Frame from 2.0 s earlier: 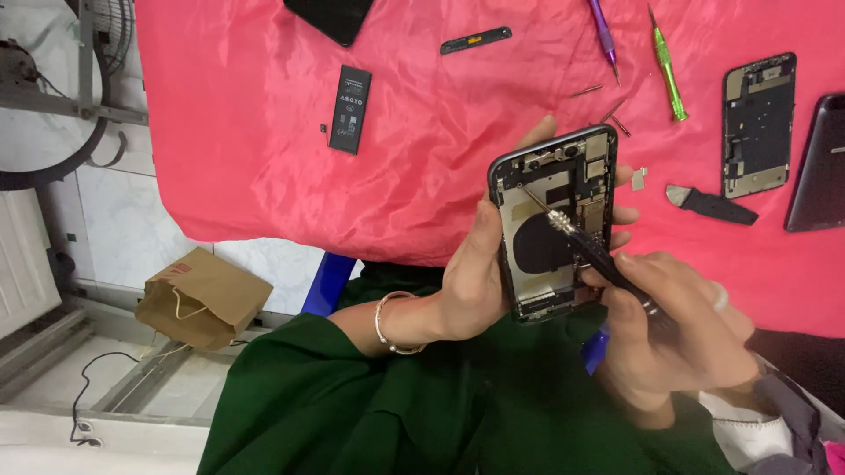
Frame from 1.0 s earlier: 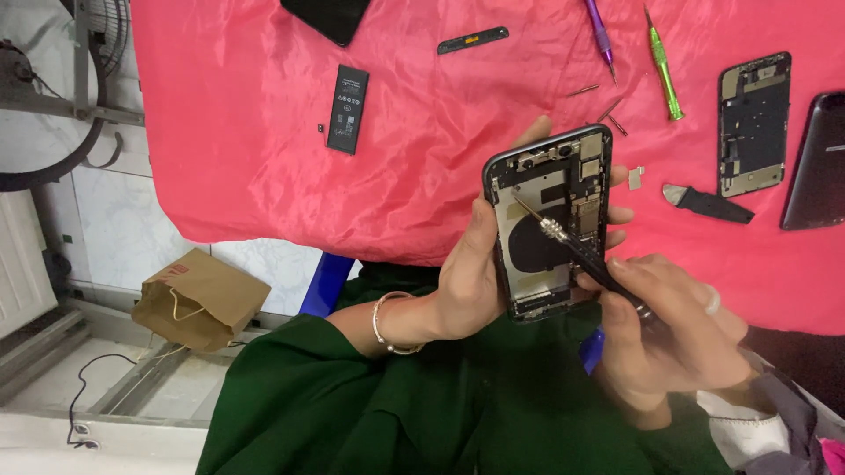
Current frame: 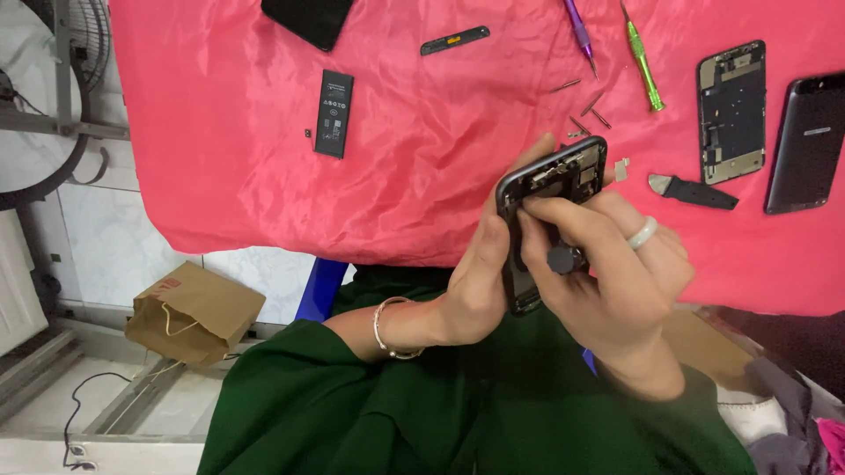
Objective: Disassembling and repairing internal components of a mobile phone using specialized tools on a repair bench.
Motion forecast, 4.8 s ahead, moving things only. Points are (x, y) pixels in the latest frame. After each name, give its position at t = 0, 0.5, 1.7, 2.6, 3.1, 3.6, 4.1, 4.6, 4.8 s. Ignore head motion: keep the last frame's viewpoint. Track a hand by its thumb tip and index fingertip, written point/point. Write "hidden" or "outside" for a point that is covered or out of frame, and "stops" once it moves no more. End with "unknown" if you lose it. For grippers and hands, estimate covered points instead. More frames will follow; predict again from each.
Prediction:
opened phone housing: (544, 218) (547, 216) (560, 226) (564, 229) (570, 239) (579, 270) (586, 283) (590, 292) (587, 297)
black precision screwdriver: (562, 256) (682, 276) (698, 268) (682, 274) (674, 287) (668, 278) (671, 280) (673, 293) (668, 292)
left hand: (492, 219)/(538, 147) (495, 204)/(544, 126) (511, 212)/(552, 139) (511, 209)/(560, 142) (536, 255)/(572, 167) (586, 313)/(590, 185) (583, 344)/(595, 201) (583, 356)/(602, 215) (576, 355)/(604, 217)
right hand: (529, 208)/(537, 204) (628, 228)/(645, 241) (606, 278)/(628, 257) (585, 252)/(610, 253) (582, 257)/(604, 257) (580, 250)/(608, 243) (575, 249)/(610, 251) (594, 250)/(616, 242) (583, 249)/(609, 246)

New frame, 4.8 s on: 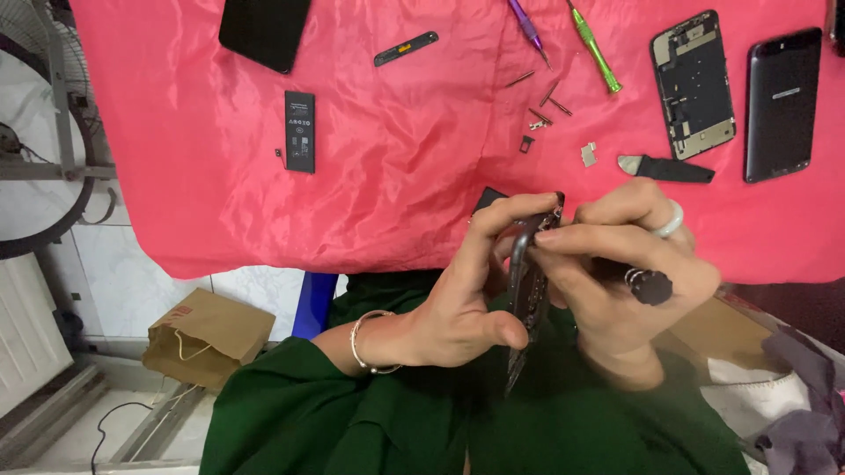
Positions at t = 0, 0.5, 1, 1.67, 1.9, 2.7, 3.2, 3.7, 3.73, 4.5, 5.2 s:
opened phone housing: (528, 282) (533, 293) (538, 265) hidden hidden (749, 171) (754, 159) (775, 143) (782, 145) hidden hidden
black precision screwdriver: (613, 270) (642, 302) (706, 327) hidden hidden hidden hidden hidden hidden outside hidden
left hand: (513, 340)/(545, 203) (504, 338)/(546, 207) (490, 233)/(543, 150) unknown
right hand: (530, 237)/(553, 231) (536, 256)/(559, 255) (591, 242)/(620, 256) (844, 140)/outside (767, 121)/(795, 140) outside outside outside outside (837, 55)/outside (604, 112)/(594, 117)

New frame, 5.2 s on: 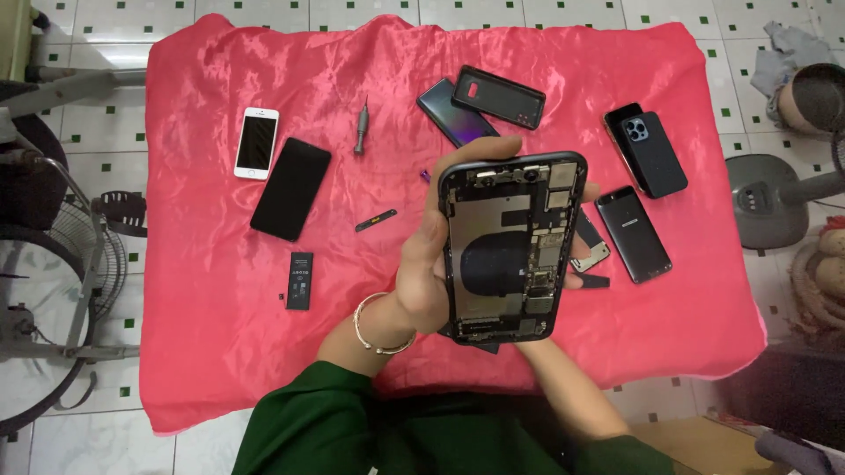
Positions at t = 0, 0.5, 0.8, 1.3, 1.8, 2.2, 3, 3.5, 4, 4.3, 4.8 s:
opened phone housing: (508, 248) (510, 228) (507, 215) (437, 197) (423, 214) (415, 319) (453, 360) stops
black-handled pry blade: (590, 281) (590, 281) (590, 281) (590, 281) (590, 281) (559, 282) (510, 353) (517, 355) (514, 354) (513, 359) (511, 363)
front camera module with flex cables: (511, 175) (510, 143) (510, 143) (455, 208) (424, 245) (407, 265) (449, 322) (462, 337) (441, 328) (441, 326) (451, 330)
left hand: (442, 216)/(515, 151) (448, 181)/(521, 118) (447, 181)/(514, 113) (350, 179)/(346, 128) (336, 185)/(351, 150) (383, 285)/(408, 251) (421, 350)/(446, 306) (439, 371)/(457, 320) (422, 361)/(437, 312) (421, 359)/(437, 311) (430, 368)/(445, 316)
right hand: (514, 244)/(510, 248) (514, 271)/(511, 266) (517, 287)/(514, 279) (511, 292)/(513, 276) (536, 307)/(534, 300) (565, 291)/(565, 265) (523, 371)/(522, 352) (527, 375)/(524, 354) (513, 375)/(516, 352) (513, 381)/(514, 360) (514, 383)/(510, 365)

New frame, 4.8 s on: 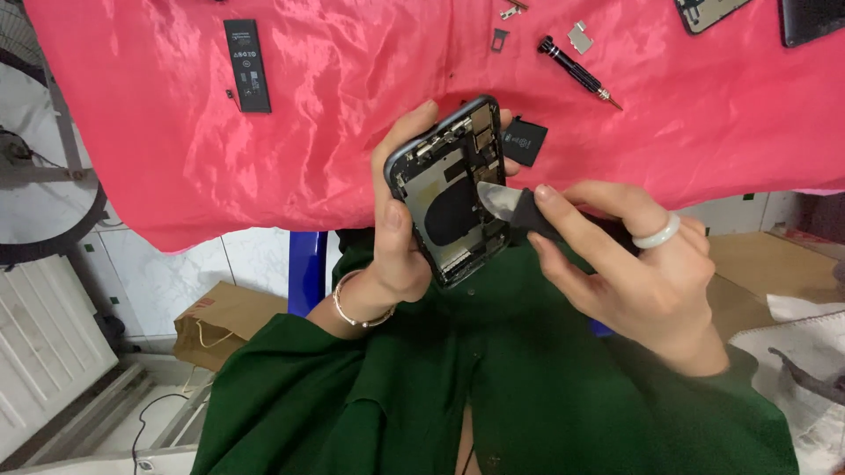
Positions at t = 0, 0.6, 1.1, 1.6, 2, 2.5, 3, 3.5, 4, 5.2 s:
opened phone housing: (452, 193) (449, 193) (447, 197) (453, 196) (477, 192) (469, 188) (453, 196) (463, 195) (467, 195) (482, 194)
black-handled pry blade: (532, 214) (527, 215) (523, 219) (535, 213) (557, 204) (553, 200) (555, 210) (557, 193) (552, 183) (564, 190)
front camera module with flex cables: (440, 139) (432, 140) (425, 139) (438, 145) (484, 154) (472, 139) (434, 125) (447, 119) (455, 113) (481, 125)
left hand: (398, 204)/(433, 115) (396, 207)/(426, 116) (384, 198)/(417, 107) (398, 207)/(431, 122) (438, 214)/(476, 121) (423, 197)/(459, 101) (388, 174)/(430, 89) (405, 171)/(443, 88) (432, 163)/(458, 93) (476, 176)/(481, 98)
right hand: (545, 219)/(543, 193) (530, 224)/(539, 196) (518, 224)/(536, 198) (531, 221)/(552, 193) (559, 208)/(563, 180) (555, 206)/(562, 172) (559, 217)/(575, 185) (564, 204)/(572, 173) (559, 190)/(563, 161) (570, 189)/(574, 167)

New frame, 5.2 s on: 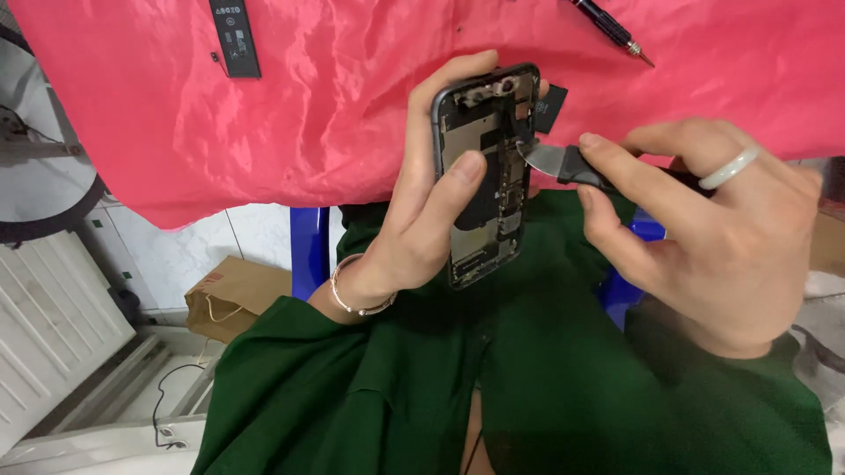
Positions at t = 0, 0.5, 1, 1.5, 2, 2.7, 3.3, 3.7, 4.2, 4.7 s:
opened phone housing: (486, 175) (469, 175) (469, 186) (459, 153) (471, 150) (491, 155) (486, 150) (464, 137) (412, 118) (387, 114)
black-handled pry blade: (581, 168) (574, 170) (572, 173) (650, 97) (632, 130) stops
front camera module with flex cables: (486, 94) (456, 82) (453, 85) (448, 58) (466, 66) (489, 96) (478, 95) (456, 92) (413, 92) (461, 82)
left hand: (479, 156)/(486, 60) (431, 147)/(454, 51) (408, 147)/(457, 57) (381, 103)/(449, 30) (399, 107)/(465, 39) (444, 160)/(485, 71) (426, 126)/(475, 54) (411, 126)/(452, 53) (349, 91)/(404, 31) (302, 73)/(377, 15)
right hand: (587, 166)/(593, 140) (576, 181)/(585, 144) (575, 179)/(586, 152) (633, 101)/(653, 67) (600, 83)/(627, 42) (506, 93)/(533, 70) (495, 91)/(520, 84) (472, 86)/(489, 54) (422, 71)/(431, 62) (454, 81)/(475, 32)

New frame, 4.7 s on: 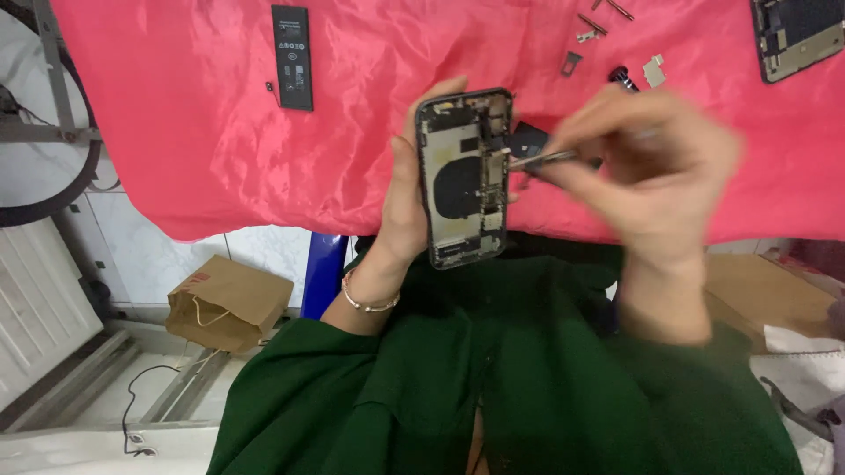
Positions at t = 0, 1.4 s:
opened phone housing: (465, 178) (442, 122)
front camera module with flex cables: (539, 158) (710, 103)
left hand: (398, 138)/(462, 83) (384, 78)/(437, 43)
right hand: (540, 162)/(573, 129) (535, 81)/(523, 85)

